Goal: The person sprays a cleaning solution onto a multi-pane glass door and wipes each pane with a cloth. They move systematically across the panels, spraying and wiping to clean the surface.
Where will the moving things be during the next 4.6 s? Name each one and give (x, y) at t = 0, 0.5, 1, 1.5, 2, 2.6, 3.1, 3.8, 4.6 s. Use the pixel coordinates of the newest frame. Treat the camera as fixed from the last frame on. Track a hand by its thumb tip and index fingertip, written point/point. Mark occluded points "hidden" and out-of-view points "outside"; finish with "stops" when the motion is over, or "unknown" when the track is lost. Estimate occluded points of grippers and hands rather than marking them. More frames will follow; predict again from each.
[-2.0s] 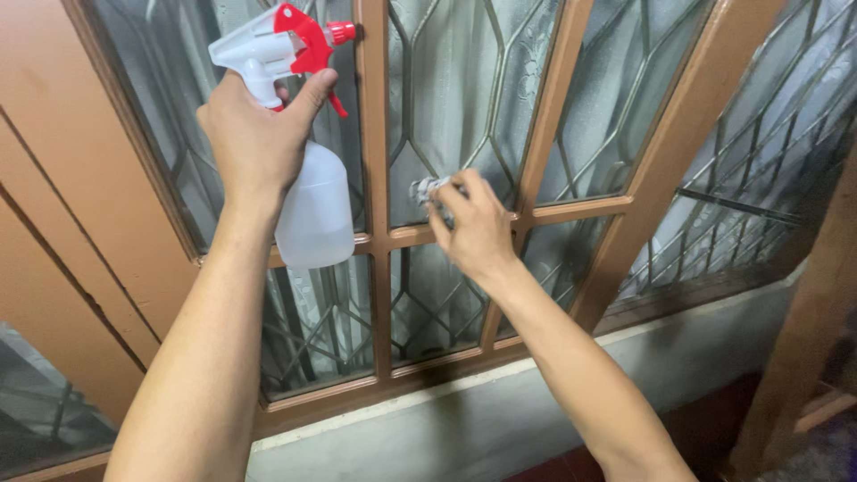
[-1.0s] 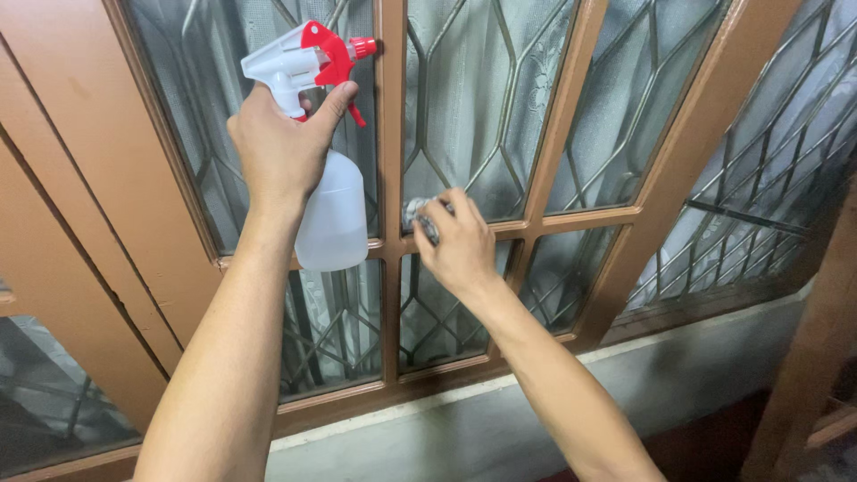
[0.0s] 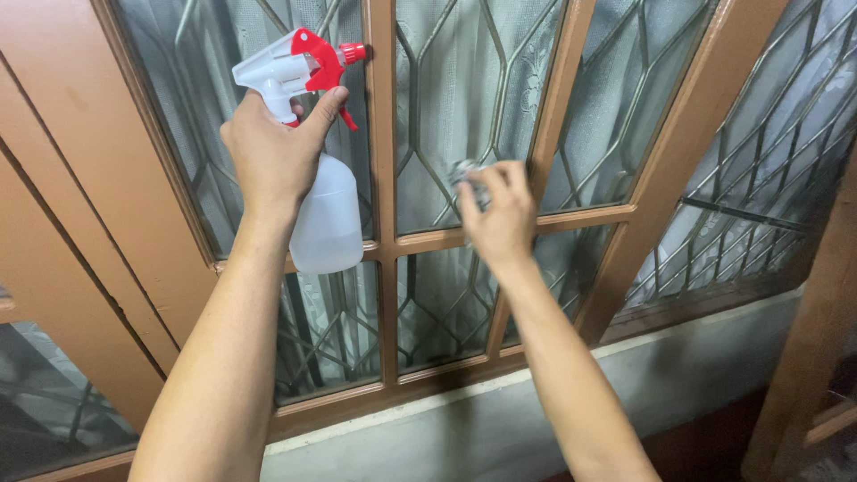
grey checkered cloth: (469, 182) (499, 180) (510, 186) (509, 162) (466, 176) (449, 178) (416, 184) (429, 120) (443, 143)
right hand: (463, 187)/(472, 179) (494, 178)/(507, 170) (509, 177)/(523, 175) (509, 151)/(520, 153) (461, 178)/(471, 170) (445, 186)/(454, 176) (414, 198)/(419, 186) (425, 129)/(437, 120) (439, 149)/(453, 140)

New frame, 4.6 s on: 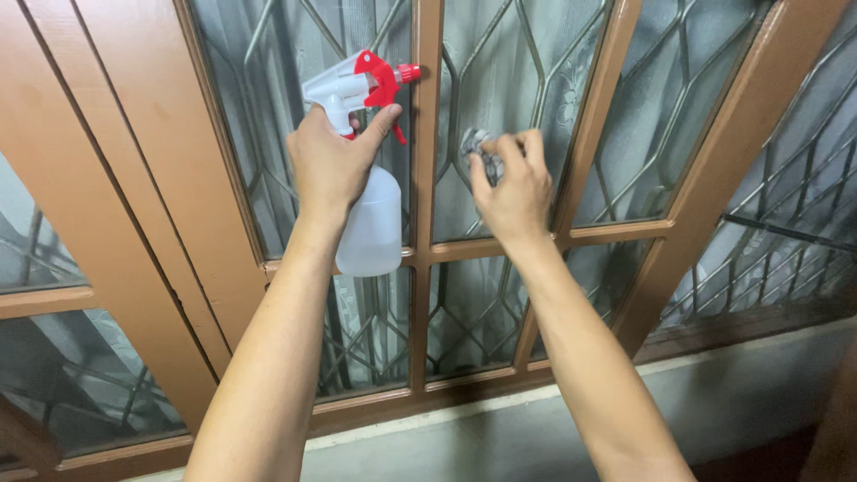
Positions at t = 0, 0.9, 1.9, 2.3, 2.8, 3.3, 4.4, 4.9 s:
grey checkered cloth: (479, 153) (515, 162) (541, 169) (570, 133) (557, 112) (550, 112) (490, 143) (459, 153)
right hand: (476, 158)/(489, 150) (508, 163)/(524, 159) (517, 199)/(550, 154) (571, 135)/(591, 128) (563, 114)/(570, 87) (556, 112)/(556, 79) (492, 146)/(492, 124) (459, 150)/(462, 128)

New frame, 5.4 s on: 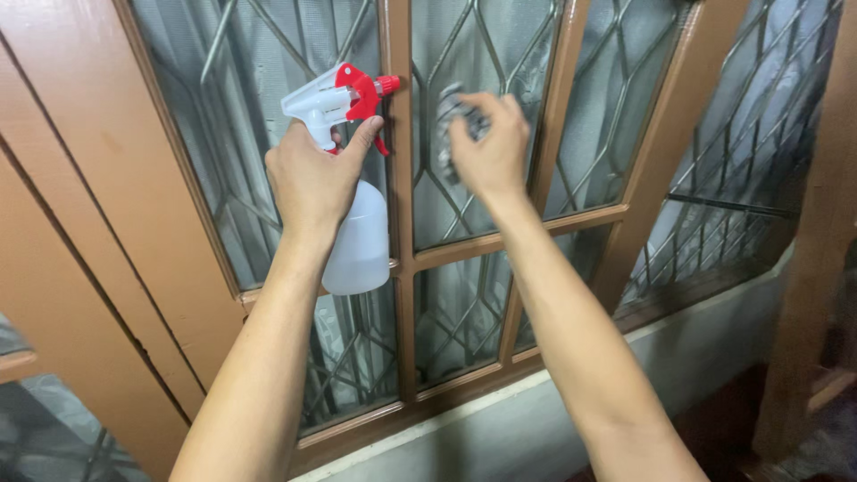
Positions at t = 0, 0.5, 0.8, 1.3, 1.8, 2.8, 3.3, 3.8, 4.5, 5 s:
white spray bottle with red trigger: (347, 186) (359, 187) (373, 184) (378, 172) (372, 178) (357, 183) (342, 183) (312, 194) (323, 178) (307, 173)
grey checkered cloth: (457, 123) (471, 115) (499, 90) (536, 101) (525, 99) (541, 83) (524, 67) (509, 76) (518, 61) (546, 29)
left hand: (378, 122)/(333, 136) (396, 123)/(351, 130) (411, 121)/(368, 126) (422, 105)/(380, 103) (412, 110)/(361, 114) (390, 106)/(385, 125) (373, 102)/(376, 121) (344, 116)/(346, 135) (355, 116)/(307, 128) (339, 104)/(287, 119)
right hand: (460, 116)/(461, 98) (474, 107)/(478, 91) (504, 77)/(510, 59) (540, 87)/(547, 71) (532, 86)/(537, 70) (554, 66)/(561, 52) (532, 54)/(540, 38) (517, 58)/(526, 42) (527, 41)/(530, 24) (556, 15)/outside

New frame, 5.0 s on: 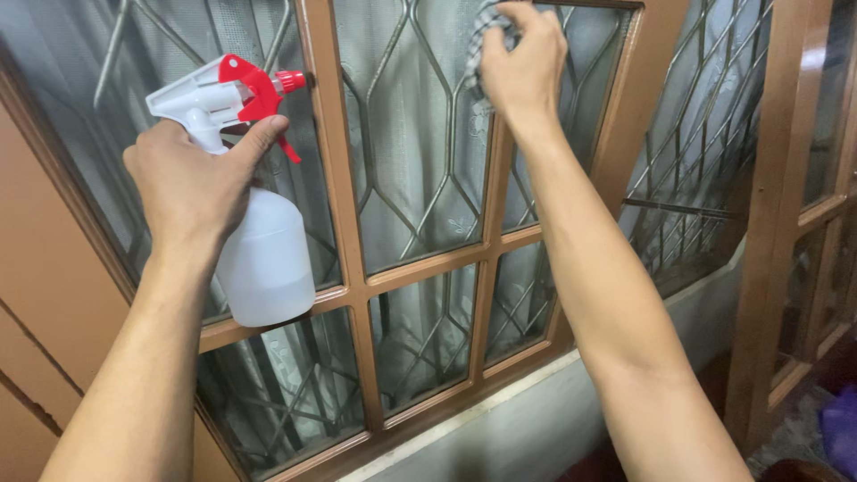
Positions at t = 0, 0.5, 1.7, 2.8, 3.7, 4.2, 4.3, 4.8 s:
white spray bottle with red trigger: (245, 198) (244, 199) (231, 204) (227, 211) (233, 215) (237, 213) (236, 213) (220, 215)
grey checkered cloth: (490, 40) hidden (345, 60) outside (450, 25) outside outside outside
left hand: (275, 123)/(218, 140) (275, 123)/(228, 127) (257, 135)/(212, 130) (250, 140)/(205, 135) (252, 141)/(210, 136) (255, 141)/(209, 150) (253, 142)/(210, 153) (240, 146)/(195, 145)

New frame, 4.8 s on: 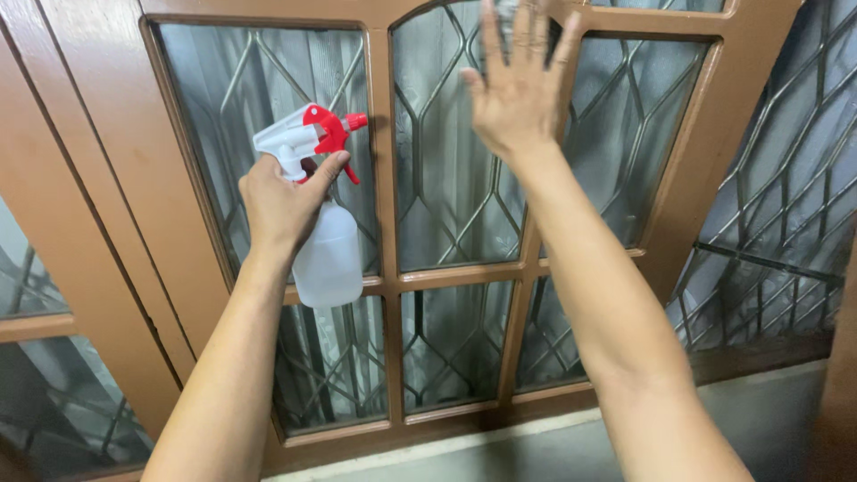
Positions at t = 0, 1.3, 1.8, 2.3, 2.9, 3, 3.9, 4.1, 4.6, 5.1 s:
white spray bottle with red trigger: (319, 210) (315, 210) (320, 222) (339, 276) (312, 235) (312, 231) (328, 262) (330, 270) (322, 247) (319, 219)
grey checkered cloth: (509, 19) (423, 30) (438, 123) (441, 257) (498, 58) (506, 22) (503, 244) (450, 251) (480, 251) (440, 236)
left hand: (342, 156)/(310, 154) (340, 162)/(312, 165) (351, 172)/(326, 183) (370, 225)/(346, 242) (346, 185)/(326, 195) (345, 182)/(324, 188) (360, 214)/(342, 217) (359, 220)/(339, 227) (344, 200)/(318, 207) (341, 169)/(311, 177)
right hand: (465, 70)/(490, 5) (450, 33)/(434, 7) (437, 131)/(420, 104) (445, 262)/(433, 244) (504, 61)/(498, 46) (521, 39)/(508, 9) (490, 267)/(493, 236) (448, 274)/(447, 240) (472, 276)/(469, 244) (456, 252)/(458, 223)

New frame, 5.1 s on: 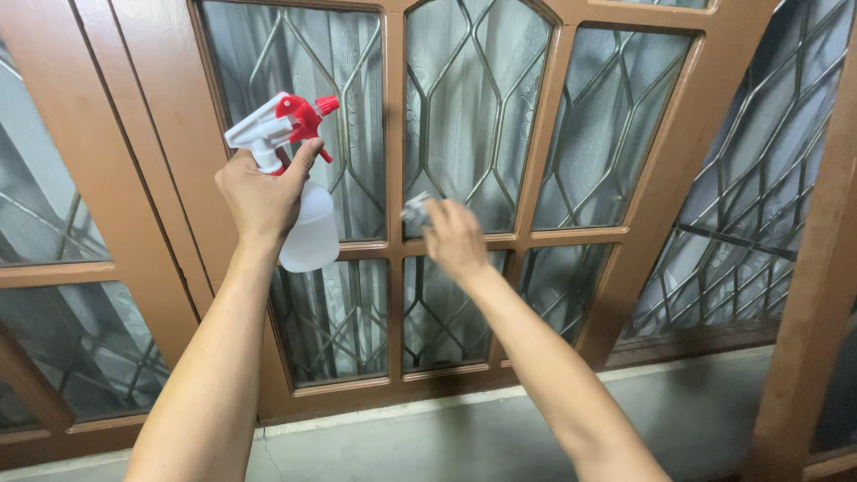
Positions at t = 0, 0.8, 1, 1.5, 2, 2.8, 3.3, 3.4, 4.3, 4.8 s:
grey checkered cloth: (418, 212) (430, 215) (413, 231) (425, 240) (449, 238) (471, 179) (450, 167) (437, 191) (431, 173) (449, 174)
right hand: (433, 227)/(435, 200) (446, 227)/(427, 207) (432, 238)/(413, 220) (449, 242)/(427, 226) (470, 239)/(449, 224) (488, 186)/(472, 172) (467, 176)/(454, 160) (451, 199)/(440, 179) (427, 194)/(431, 161) (436, 194)/(445, 159)

